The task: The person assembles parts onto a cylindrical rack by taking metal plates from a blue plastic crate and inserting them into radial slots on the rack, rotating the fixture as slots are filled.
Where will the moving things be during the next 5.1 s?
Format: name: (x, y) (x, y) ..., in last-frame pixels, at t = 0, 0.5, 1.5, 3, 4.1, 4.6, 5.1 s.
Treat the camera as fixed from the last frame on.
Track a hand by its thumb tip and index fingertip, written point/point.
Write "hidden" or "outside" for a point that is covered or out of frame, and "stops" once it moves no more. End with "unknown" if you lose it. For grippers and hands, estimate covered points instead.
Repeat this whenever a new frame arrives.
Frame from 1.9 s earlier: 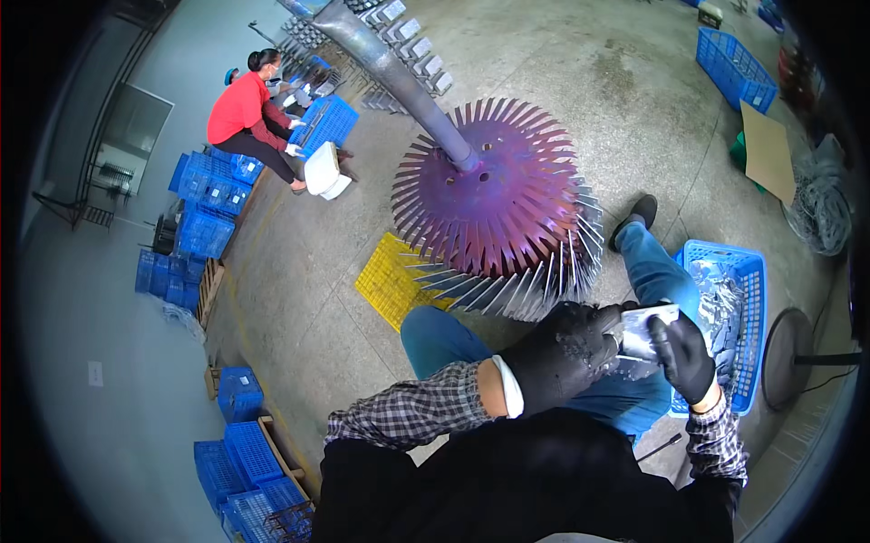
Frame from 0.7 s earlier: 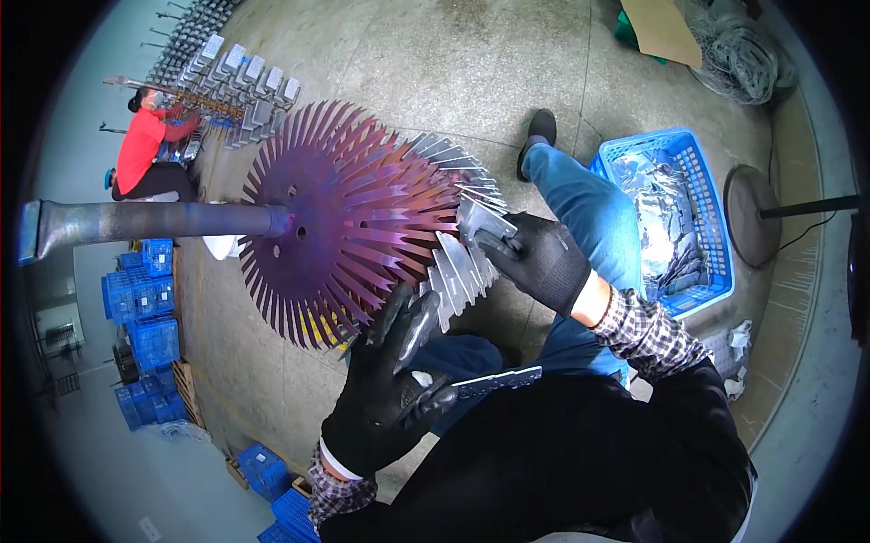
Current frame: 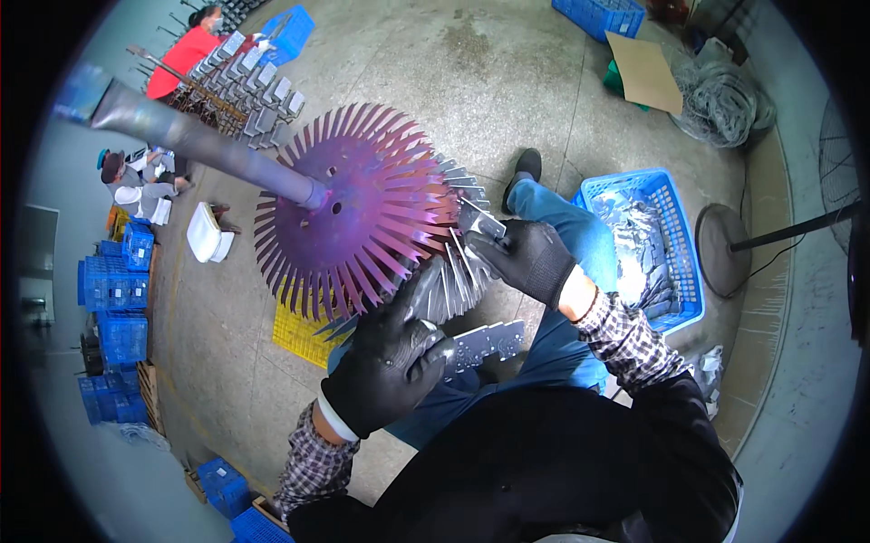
notched metal plate: (480, 221) (481, 231) (478, 229) (476, 229) (474, 233) (471, 237) (467, 240)
notched metal plate: (478, 346) (482, 326) (475, 322) (480, 321) hidden hidden (483, 313)
left hand: (445, 351)/(441, 338) (455, 318)/(448, 316) (460, 298)/(447, 298) (471, 288)/(455, 286) (464, 273)/(444, 218) (464, 264)/(449, 209) (456, 301)/(440, 298)
right hand: (479, 249)/(509, 253) (484, 249)/(505, 250) (479, 245)/(488, 237) (478, 243)/(483, 232) (477, 247)/(475, 226) (477, 248)/(466, 219) (541, 266)/(534, 215)

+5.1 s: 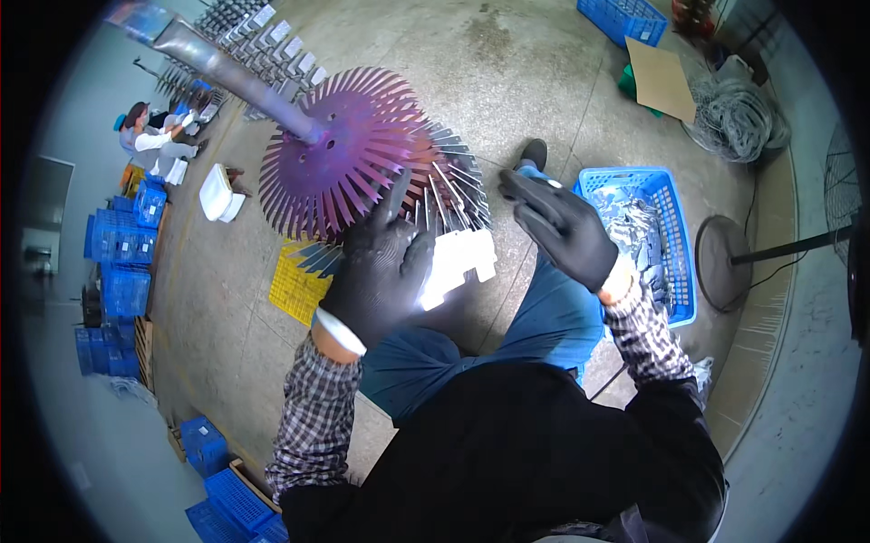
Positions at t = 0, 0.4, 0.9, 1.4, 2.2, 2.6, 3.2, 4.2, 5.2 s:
notched metal plate: (457, 261) (471, 267) (503, 175) (465, 181) (464, 175) (463, 176) (452, 179) (445, 182) (445, 182)
left hand: (432, 244)/(419, 243) (452, 254)/(444, 252) (447, 270)/(457, 224) (420, 262)/(422, 205) (433, 193)/(428, 152) (443, 190)/(433, 153) (433, 195)/(425, 156) (440, 319)/(454, 274) (539, 290)/(546, 286)
right hand: (519, 225)/(516, 177) (487, 303)/(474, 245) (516, 185)/(509, 188) (472, 199)/(481, 203) (465, 192)/(461, 172) (467, 192)/(460, 166) (472, 199)/(451, 165) (598, 304)/(603, 297) (596, 228)/(568, 222)

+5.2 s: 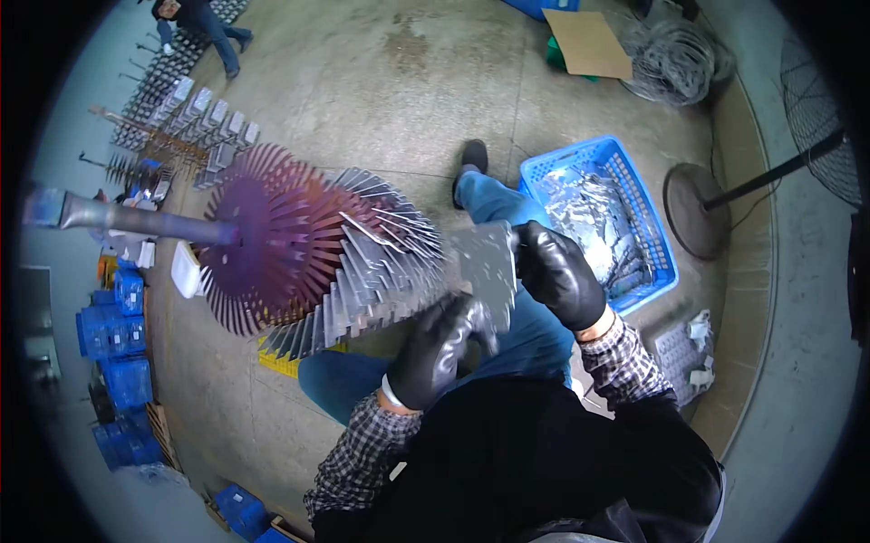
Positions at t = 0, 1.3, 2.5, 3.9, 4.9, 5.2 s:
notched metal plate: (481, 269) (382, 212) (374, 211) (381, 210) (385, 205) (384, 201)
left hand: (483, 319)/(492, 311) (359, 331)/(350, 277) (356, 237)/(343, 206) (369, 243)/(360, 214) (363, 236)/(352, 202) (370, 234)/(355, 202)
right hand: (523, 244)/(498, 241) (385, 230)/(412, 228) (386, 230)/(375, 206) (399, 232)/(385, 210) (395, 224)/(394, 219) (397, 220)/(389, 211)

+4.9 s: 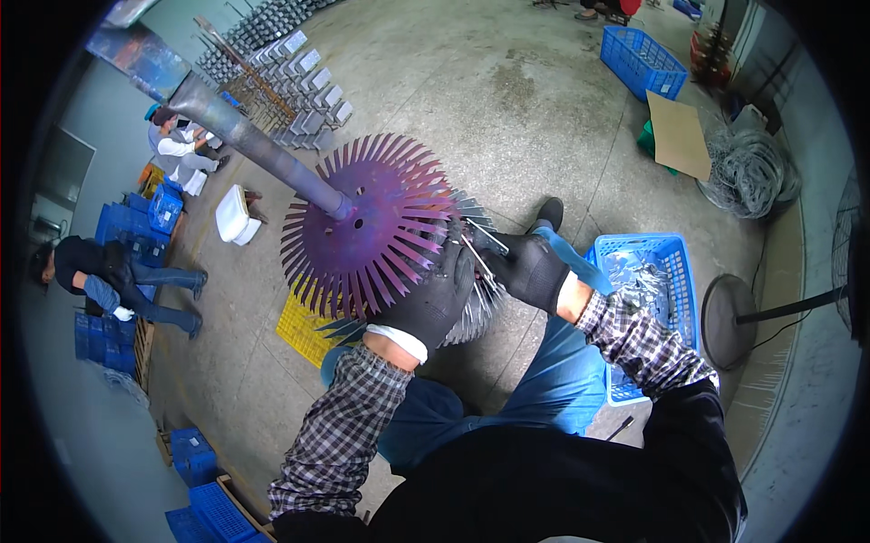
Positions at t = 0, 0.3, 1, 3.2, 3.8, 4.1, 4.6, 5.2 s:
purple radial slotted rack: (370, 225) (370, 225) (377, 226) (386, 215) (400, 218) stops
left hand: (467, 260)/(468, 226) (472, 261)/(470, 227) (469, 265)/(465, 230) (295, 185)/(307, 165) (262, 249)/(260, 209) (277, 257)/(273, 212) (275, 256)/(271, 211) (286, 253)/(284, 205)
right hand: (492, 259)/(489, 253) (496, 256)/(489, 245) (498, 265)/(484, 242) (652, 177)/(649, 161) (619, 358)/(619, 342) (604, 366)/(603, 365) (603, 377)/(605, 378) (601, 372)/(602, 374)

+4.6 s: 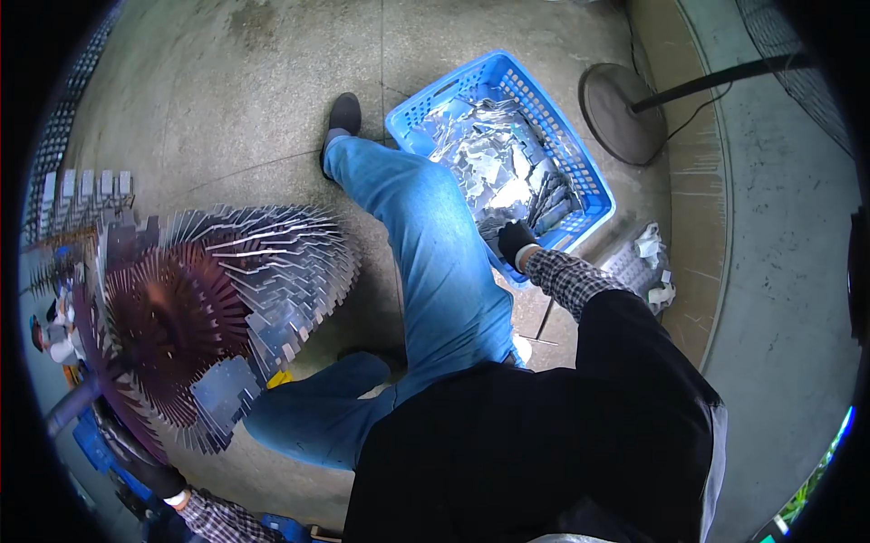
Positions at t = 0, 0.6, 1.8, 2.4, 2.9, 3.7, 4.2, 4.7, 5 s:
notched metal plate: hidden hidden (316, 386) (350, 383) (357, 437) (395, 473) (273, 322) (255, 329) (254, 328)
notched metal plate: hidden hidden (282, 389) (321, 414) (329, 430) (351, 419) (159, 491) (102, 404) (103, 405)
left hand: (140, 426)/(108, 410) (139, 425)/(105, 407) (318, 416)/(299, 394) (321, 432)/(332, 417) (331, 443)/(348, 444) (347, 428)/(367, 421) (156, 494)/(138, 467) (137, 414)/(110, 409) (135, 409)/(108, 412)
right hand: (504, 241)/(507, 240) (495, 241)/(500, 241) (318, 387)/(318, 371) (330, 381)/(295, 348) (364, 442)/(316, 416) (382, 461)/(357, 460) (283, 343)/(288, 323) (262, 351)/(265, 320) (262, 350)/(264, 320)

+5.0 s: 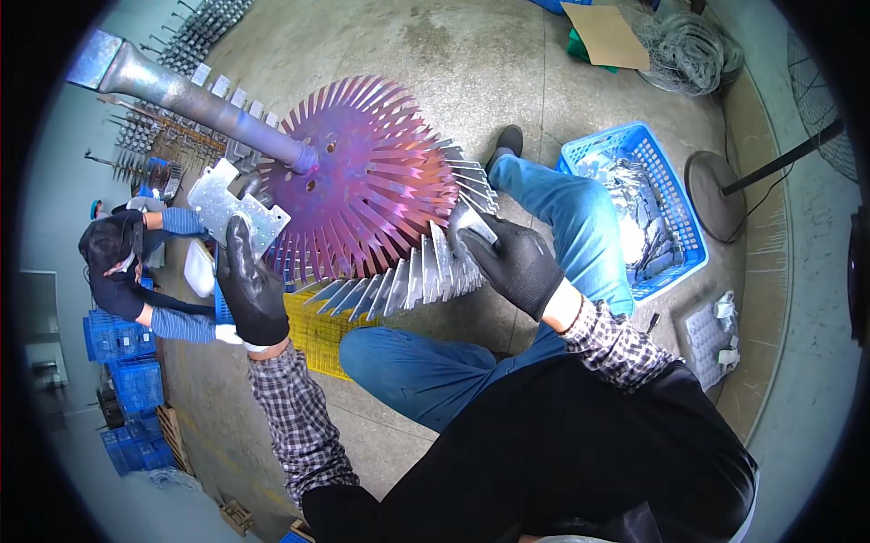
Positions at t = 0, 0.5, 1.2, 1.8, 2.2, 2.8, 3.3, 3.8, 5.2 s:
notched metal plate: (470, 225) (464, 210) (463, 210) (462, 217) (466, 212) (469, 212) (477, 209) stops
notched metal plate: (237, 210) (231, 242) (467, 306) (468, 268) (479, 258) (488, 254) (498, 251) stops
left hand: (264, 246)/(244, 214) (264, 279)/(240, 244) (458, 332)/(459, 300) (450, 292)/(457, 233) (471, 280)/(449, 256) (475, 272)/(451, 257) (483, 262)/(460, 248) (487, 266)/(467, 243) (481, 267)/(446, 200)
right hand: (472, 244)/(478, 226) (467, 229)/(464, 207) (468, 235)/(462, 209) (477, 251)/(452, 205) (488, 249)/(457, 207) (492, 249)/(457, 205) (493, 244)/(462, 207) (499, 244)/(470, 211) (504, 247)/(478, 209)

